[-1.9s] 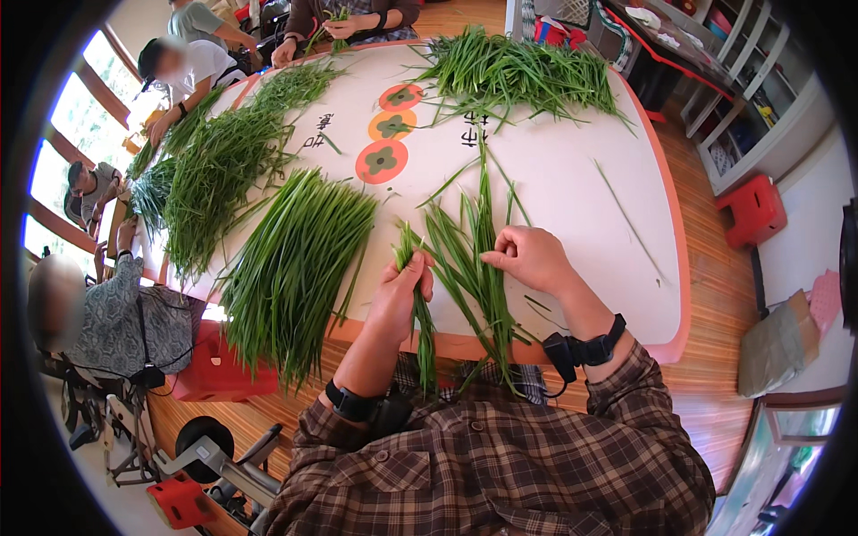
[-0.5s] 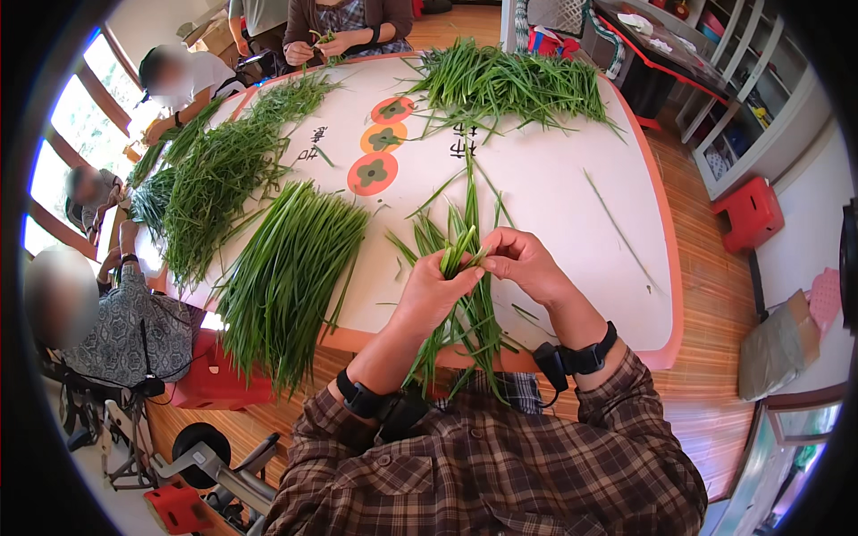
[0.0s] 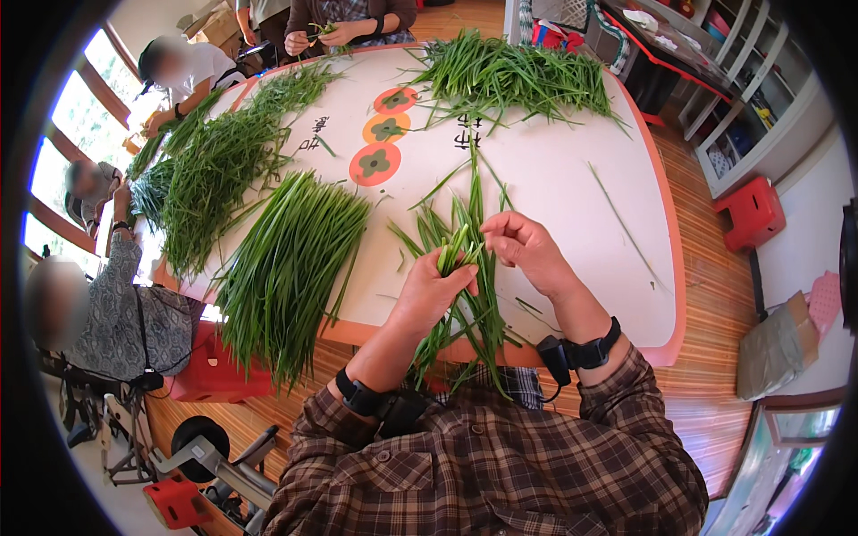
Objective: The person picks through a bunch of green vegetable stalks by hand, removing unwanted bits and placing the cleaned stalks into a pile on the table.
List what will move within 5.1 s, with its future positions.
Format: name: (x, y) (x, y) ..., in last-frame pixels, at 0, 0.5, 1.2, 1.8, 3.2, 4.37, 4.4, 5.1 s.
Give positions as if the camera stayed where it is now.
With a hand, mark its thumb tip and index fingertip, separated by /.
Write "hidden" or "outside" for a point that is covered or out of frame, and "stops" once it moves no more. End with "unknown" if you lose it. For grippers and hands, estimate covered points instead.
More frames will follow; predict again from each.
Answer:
bunch of green chive stalks: (440, 292) (439, 291) (416, 296) (403, 283) (407, 217) (434, 226) (433, 227) (420, 223)
left hand: (474, 268)/(475, 268) (466, 264)/(471, 270) (431, 258)/(442, 273) (401, 229)/(414, 239) (426, 177)/(431, 175) (438, 187)/(455, 198) (438, 188)/(456, 198) (415, 179)/(429, 168)
right hand: (494, 236)/(494, 236) (512, 217)/(509, 220) (512, 216)/(510, 227) (485, 227)/(487, 229) (451, 171)/(448, 173) (464, 167)/(465, 156) (464, 166)/(465, 157) (441, 196)/(447, 189)

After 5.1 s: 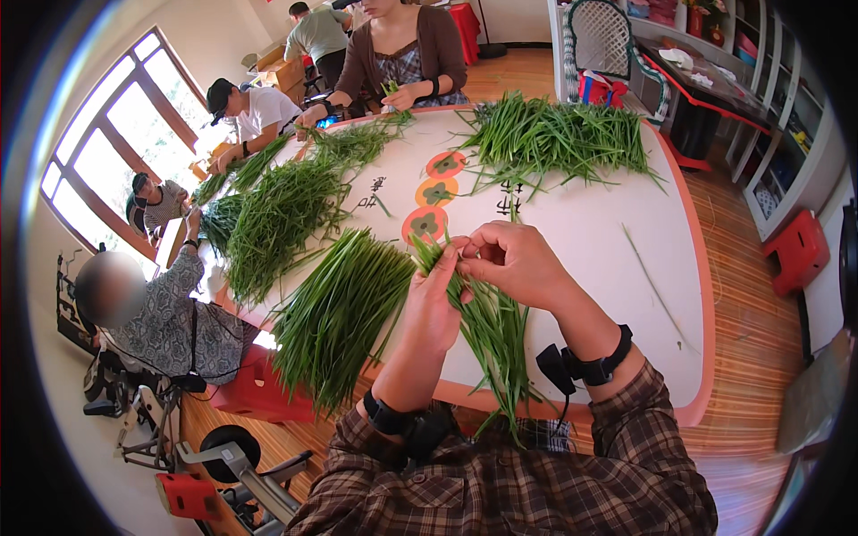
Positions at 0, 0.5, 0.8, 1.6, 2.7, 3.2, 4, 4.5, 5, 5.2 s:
bunch of green chive stalks: (450, 287) (439, 288) (448, 292) (454, 299) (449, 309) (458, 307) (408, 323) (289, 278) (338, 283) hidden
left hand: (447, 249)/(461, 238) (429, 250)/(442, 251) (446, 259)/(458, 266) (454, 264)/(463, 283) (474, 274)/(477, 277) (484, 276)/(490, 277) (404, 281)/(427, 282) (313, 242)/(304, 236) (363, 241)/(339, 226) (368, 251)/(337, 225)
right hand: (469, 264)/(476, 258) (487, 268)/(484, 270) (503, 214)/(499, 214) (551, 183)/(543, 192) (479, 252)/(484, 210) (501, 244)/(500, 210) (527, 202)/(524, 179) (536, 193)/(533, 180) stops

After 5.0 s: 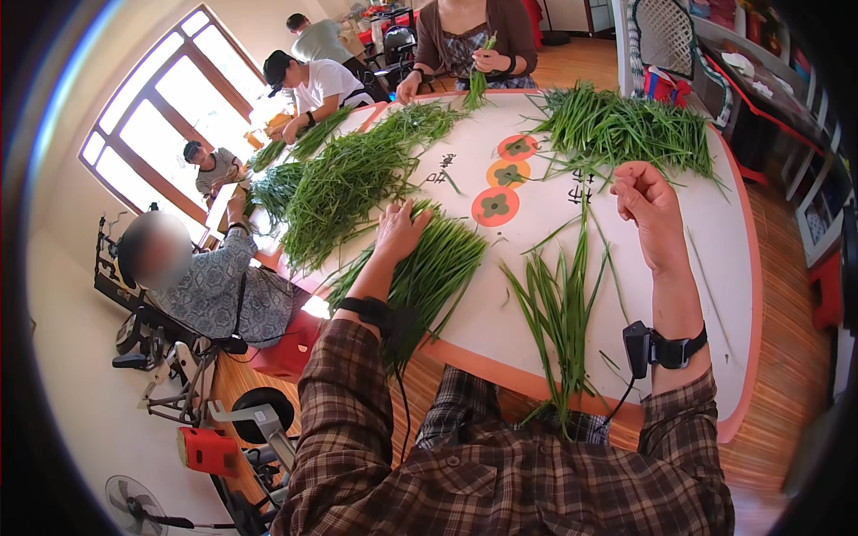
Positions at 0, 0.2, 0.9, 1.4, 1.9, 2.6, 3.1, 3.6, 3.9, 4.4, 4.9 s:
small bunch of green chive stalks: hidden hidden (540, 295) (540, 292) (530, 275) (547, 267) (543, 271) (539, 274) (540, 273) (534, 278) (508, 287)
left hand: (428, 215)/(404, 198) (434, 226)/(402, 197) (544, 304)/(546, 298) (562, 298)/(549, 295) (529, 265)/(533, 270) (553, 255)/(560, 264) (548, 258)/(558, 266) (543, 261)/(555, 269) (542, 264)/(551, 273) (537, 266)/(549, 276) (510, 278)/(519, 292)
right hand: (618, 183)/(616, 174) (613, 181)/(610, 171) (608, 207)/(611, 208) (572, 262)/(575, 260) (598, 195)/(592, 194) (567, 211)/(569, 230) (558, 229)/(556, 231) (587, 197)/(587, 207) (570, 209)/(571, 221) (618, 187)/(611, 190) (613, 182)/(611, 194)

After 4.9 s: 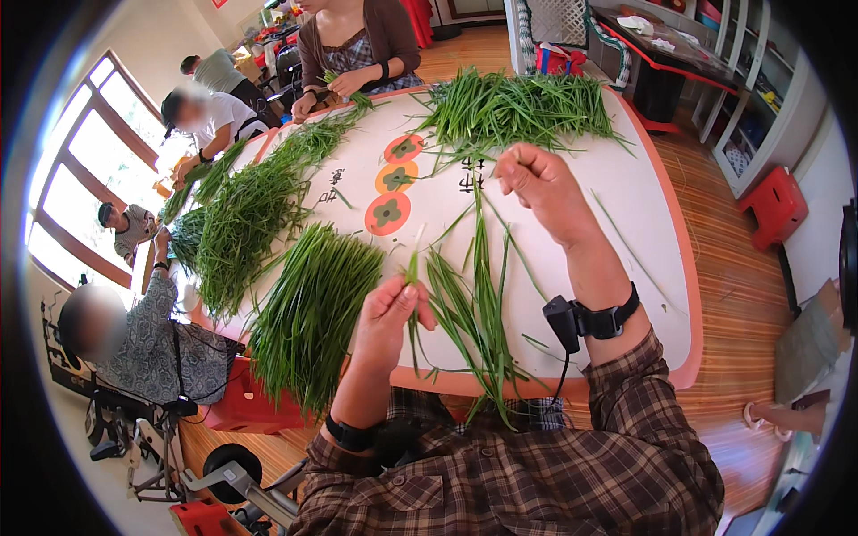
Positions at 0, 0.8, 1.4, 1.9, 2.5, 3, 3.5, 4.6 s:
small bunch of green chive stalks: (412, 295) (387, 301) (414, 255) (467, 241) (466, 268) (452, 276) (439, 289) (406, 287)
left hand: (412, 286)/(425, 297) (373, 268)/(376, 285) (422, 207)/(438, 208) (468, 229)/(477, 225) (465, 255)/(471, 263) (446, 259)/(466, 272) (449, 273)/(460, 290) (402, 264)/(416, 272)
right hand: (501, 164)/(501, 178) (484, 234)/(501, 231) (504, 193)/(497, 191) (494, 190)/(502, 190) (491, 198)/(498, 200) (493, 202)/(481, 189) (507, 171)/(512, 184) (498, 272)/(504, 267)

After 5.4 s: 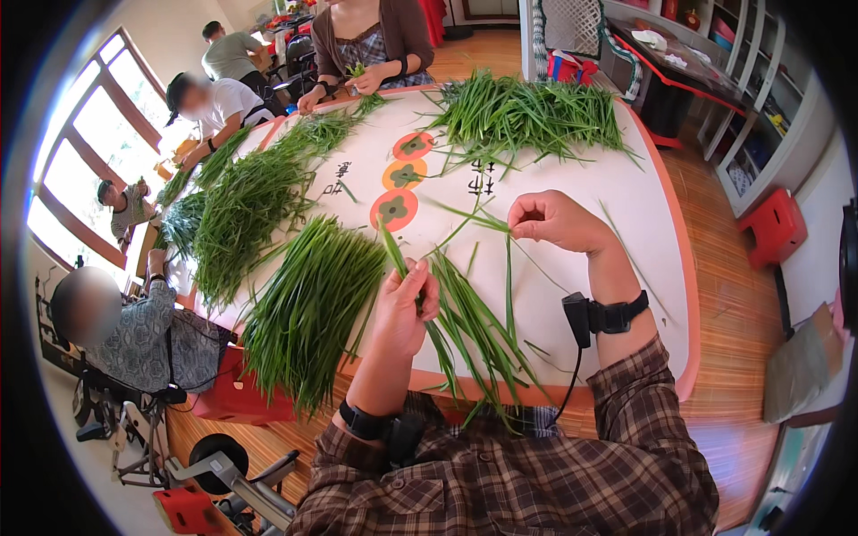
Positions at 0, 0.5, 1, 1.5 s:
small bunch of green chive stalks: (416, 295) (441, 290) (455, 301) (463, 297)
left hand: (413, 261)/(419, 272) (441, 253)/(463, 253) (471, 294)/(485, 322) (486, 285)/(498, 307)
right hand: (517, 234)/(517, 233) (487, 342)/(482, 335) (479, 241)/(480, 242) (487, 247)/(492, 249)

